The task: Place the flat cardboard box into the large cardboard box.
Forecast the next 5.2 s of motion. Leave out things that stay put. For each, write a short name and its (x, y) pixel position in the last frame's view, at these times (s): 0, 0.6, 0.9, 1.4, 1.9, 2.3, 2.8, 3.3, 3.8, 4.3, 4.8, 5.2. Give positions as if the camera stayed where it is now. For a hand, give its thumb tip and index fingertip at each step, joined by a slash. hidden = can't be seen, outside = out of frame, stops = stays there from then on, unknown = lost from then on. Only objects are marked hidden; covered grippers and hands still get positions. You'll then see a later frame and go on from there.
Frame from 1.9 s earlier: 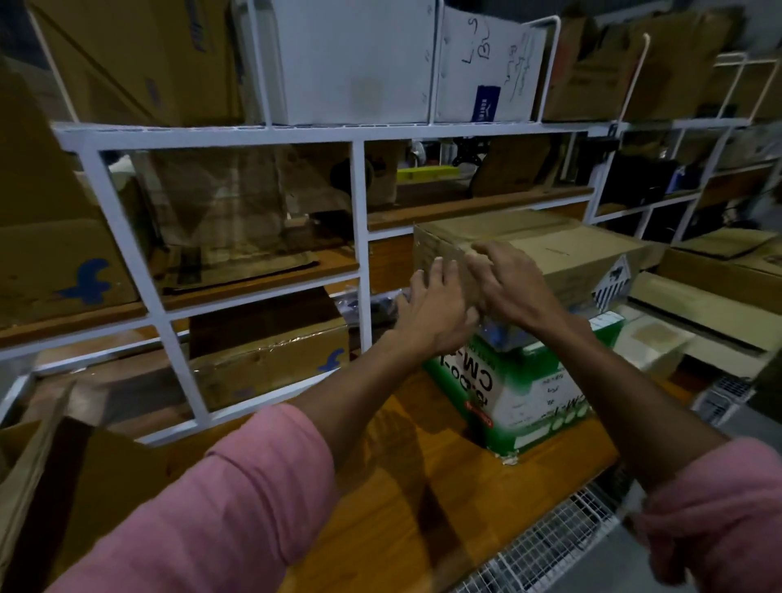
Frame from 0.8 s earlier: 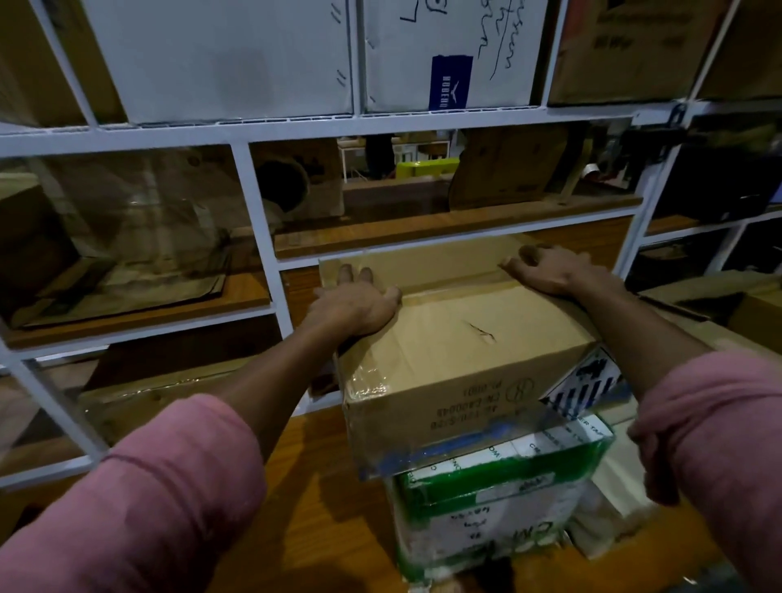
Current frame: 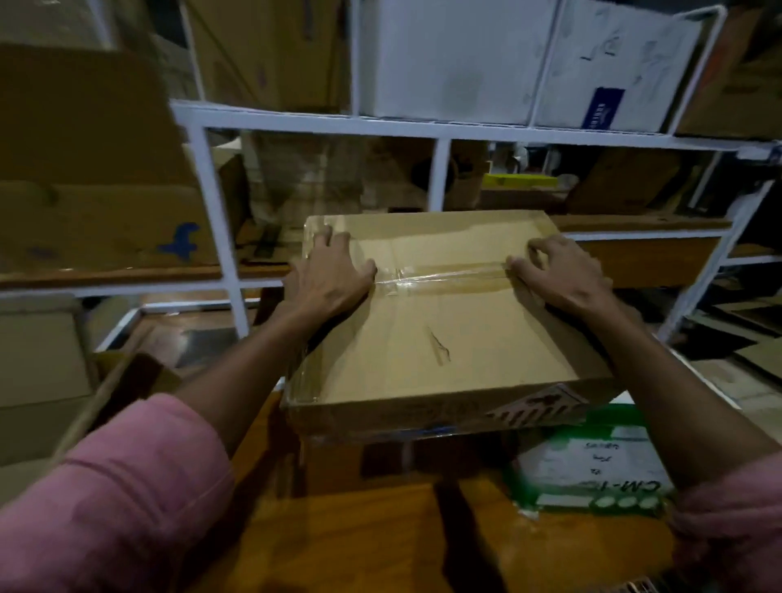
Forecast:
flat brown cardboard box with hazard label: (446, 324) (326, 419) (334, 461) (327, 477) (317, 380) (315, 390) (314, 418) (328, 492) (340, 481) (347, 472) (352, 452) (361, 452)
left hand: (374, 259)/(344, 233) (258, 369)/(240, 342) (281, 392)/(264, 370) (262, 432)/(228, 414) (240, 367)/(200, 348) (237, 383)/(209, 379) (263, 405)/(234, 356) (278, 480)/(250, 429) (298, 507)/(290, 495) (283, 482)/(269, 452) (300, 464)/(269, 463) (304, 458)/(274, 433)
right hand: (508, 255)/(527, 246) (390, 352)/(413, 341) (405, 428)/(416, 424) (380, 406)/(405, 390) (418, 354)/(431, 355) (427, 364)/(440, 370) (416, 405)/(414, 362) (414, 410)/(424, 419) (394, 506)/(399, 484) (411, 488)/(419, 473) (408, 446)/(419, 430) (409, 439)/(420, 409)

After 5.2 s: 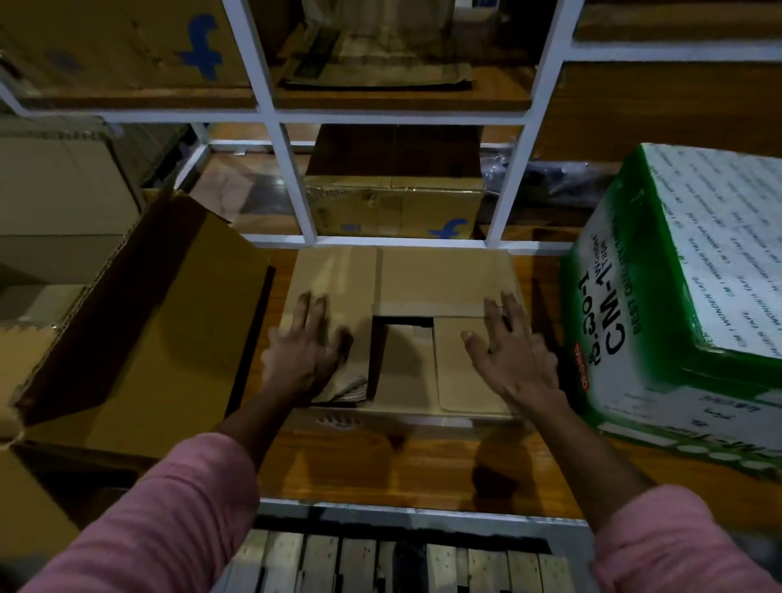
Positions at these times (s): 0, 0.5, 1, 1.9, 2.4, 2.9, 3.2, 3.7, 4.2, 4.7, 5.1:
flat brown cardboard box with hazard label: (407, 336) (395, 352) (356, 187) outside (259, 323) (393, 362) (394, 367) outside stops
large open cardboard box: (67, 348) (67, 348) (67, 348) (67, 348) (67, 348) (67, 348) (67, 348) (67, 348) (67, 348) (25, 362) outside
left hand: (347, 327)/(322, 296) (340, 343)/(313, 311) (288, 142)/(261, 99) (53, 80)/(56, 32) (279, 230)/(266, 192) (331, 356)/(317, 324) (332, 360)/(317, 325) (325, 265)/(317, 200) outside outside outside
right hand: (467, 331)/(489, 299) (469, 345)/(492, 313) (521, 165)/(550, 121) (383, 106)/(440, 53) (498, 246)/(525, 210) (486, 348)/(498, 319) (486, 348)/(498, 321) (327, 239)/(336, 200) outside (32, 331)/(78, 306) outside

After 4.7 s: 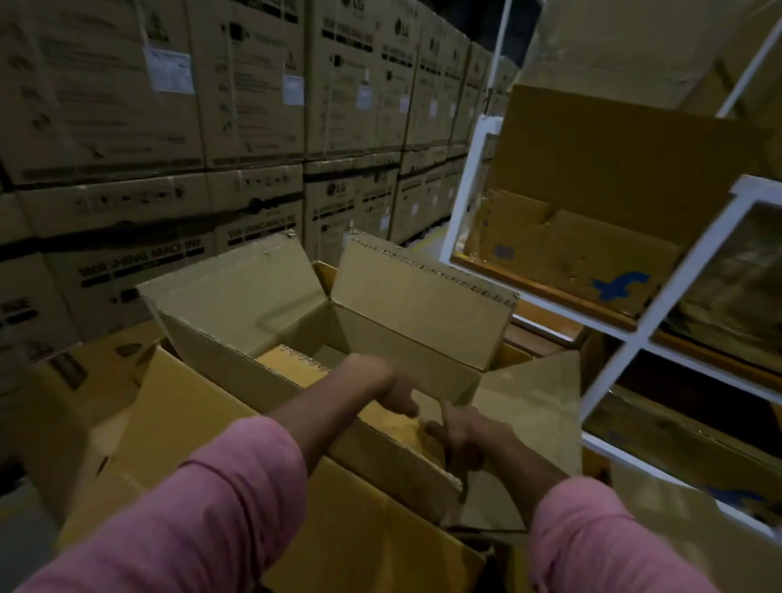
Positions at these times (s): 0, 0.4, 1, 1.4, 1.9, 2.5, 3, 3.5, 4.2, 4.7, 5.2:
flat brown cardboard box with hazard label: (690, 526) (690, 526) (690, 526) (690, 526) (690, 526) (690, 526) (690, 526) outside outside outside outside
large open cardboard box: (342, 422) (344, 416) (345, 439) (339, 437) (346, 431) stops
left hand: (418, 405)/(412, 381) (437, 345)/(432, 338) (390, 431)/(387, 418) (388, 451)/(383, 437) (401, 403)/(394, 398) (500, 364)/(501, 318) (731, 483)/(726, 423) outside/(692, 556) outside/(663, 536) outside/(744, 434) outside
right hand: (426, 423)/(441, 412) (436, 391)/(419, 401) (383, 469)/(385, 488) (381, 473)/(386, 480) (411, 428)/(416, 422) (489, 371)/(503, 327) (724, 475)/(730, 434) outside outside outside outside

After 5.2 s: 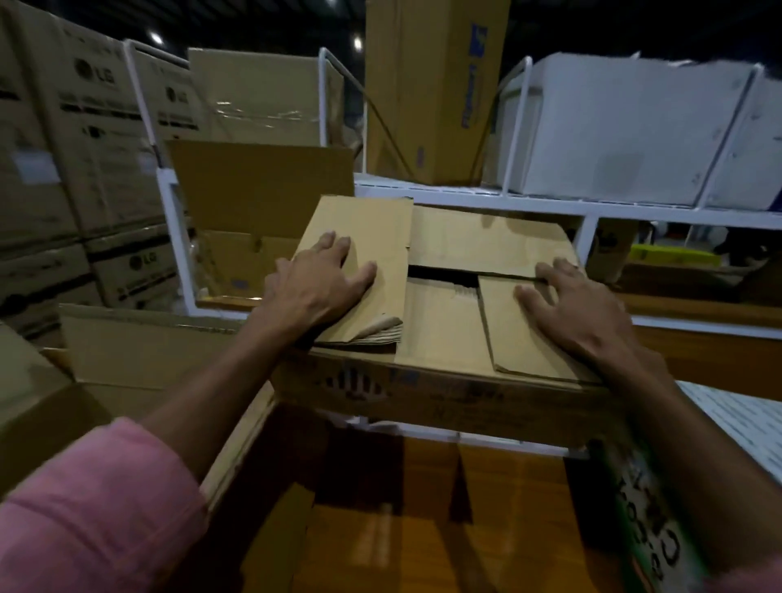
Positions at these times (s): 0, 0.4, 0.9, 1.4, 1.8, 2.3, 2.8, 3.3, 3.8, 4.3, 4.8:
flat brown cardboard box with hazard label: (440, 312) (88, 285) outside outside outside (19, 469) (13, 484) outside (39, 465) (44, 459) (4, 465)
left hand: (376, 261)/(346, 231) (138, 217)/(126, 191) outside outside outside/(23, 433) outside/(13, 467) outside outside (105, 427)/(112, 416) (122, 417)/(122, 430) (183, 458)/(201, 457)
right hand: (522, 283)/(539, 262) (303, 240)/(335, 226) (86, 356)/(137, 336) (88, 413)/(136, 388) (106, 474)/(141, 470) (23, 533)/(52, 506) (49, 526)/(82, 497) (90, 426)/(119, 385) (156, 390)/(179, 359) (157, 384)/(174, 361) (176, 410)/(194, 399)

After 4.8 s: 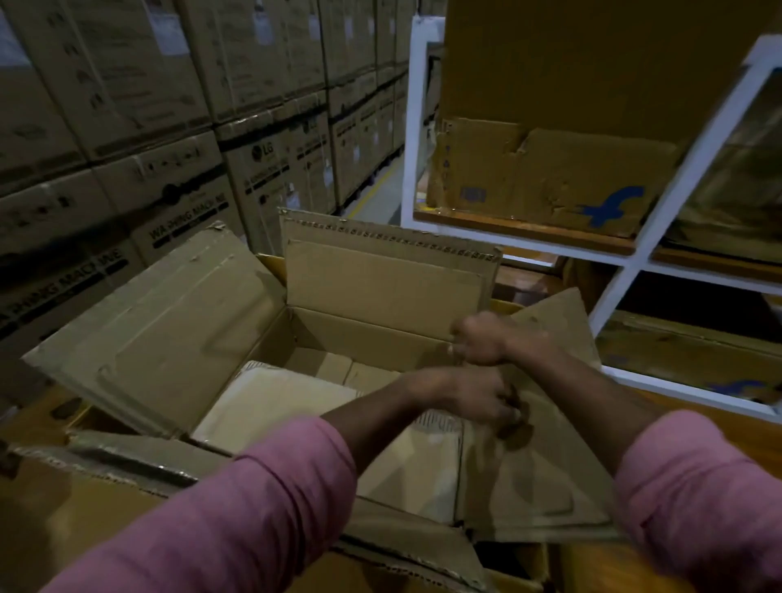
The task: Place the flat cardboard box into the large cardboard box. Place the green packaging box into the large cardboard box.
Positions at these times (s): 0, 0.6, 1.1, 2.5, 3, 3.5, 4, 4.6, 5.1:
flat brown cardboard box with hazard label: (348, 403) (351, 406) (346, 415) (345, 408) (350, 400) (577, 411) stops
left hand: (511, 416)/(511, 411) (430, 390)/(407, 378) (352, 484)/(352, 466) (359, 453)/(365, 433) (381, 395)/(384, 384) (537, 390)/(535, 313) outside outside outside
right hand: (453, 348)/(457, 334) (444, 358)/(447, 347) (435, 350)/(437, 329) (438, 338)/(444, 298) (431, 348)/(439, 312) (523, 362)/(532, 303) outside outside outside

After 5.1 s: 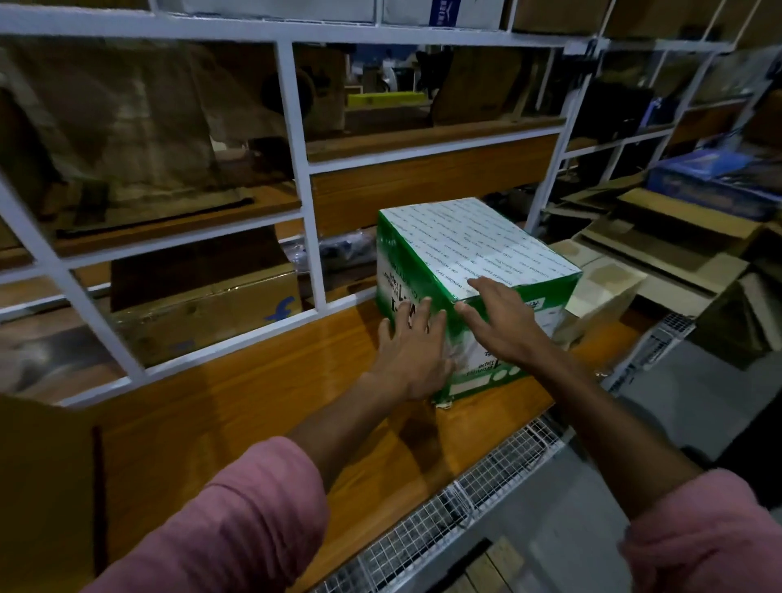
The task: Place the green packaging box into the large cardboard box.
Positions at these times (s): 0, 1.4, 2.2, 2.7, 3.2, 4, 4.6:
green and white CM-1 tape box: (474, 293) (402, 323) (393, 348) (380, 356) (329, 359) (346, 350) (321, 389)
left hand: (459, 356)/(442, 304) (410, 312)/(400, 298) (328, 349)/(309, 331) (333, 328)/(297, 318) (291, 326)/(249, 315) (320, 408)/(268, 379) (261, 474)/(210, 460)
right hand: (457, 300)/(470, 280) (411, 319)/(416, 326) (396, 313)/(396, 303) (428, 287)/(431, 268) (389, 285)/(388, 269) (439, 341)/(442, 305) (432, 369)/(441, 345)

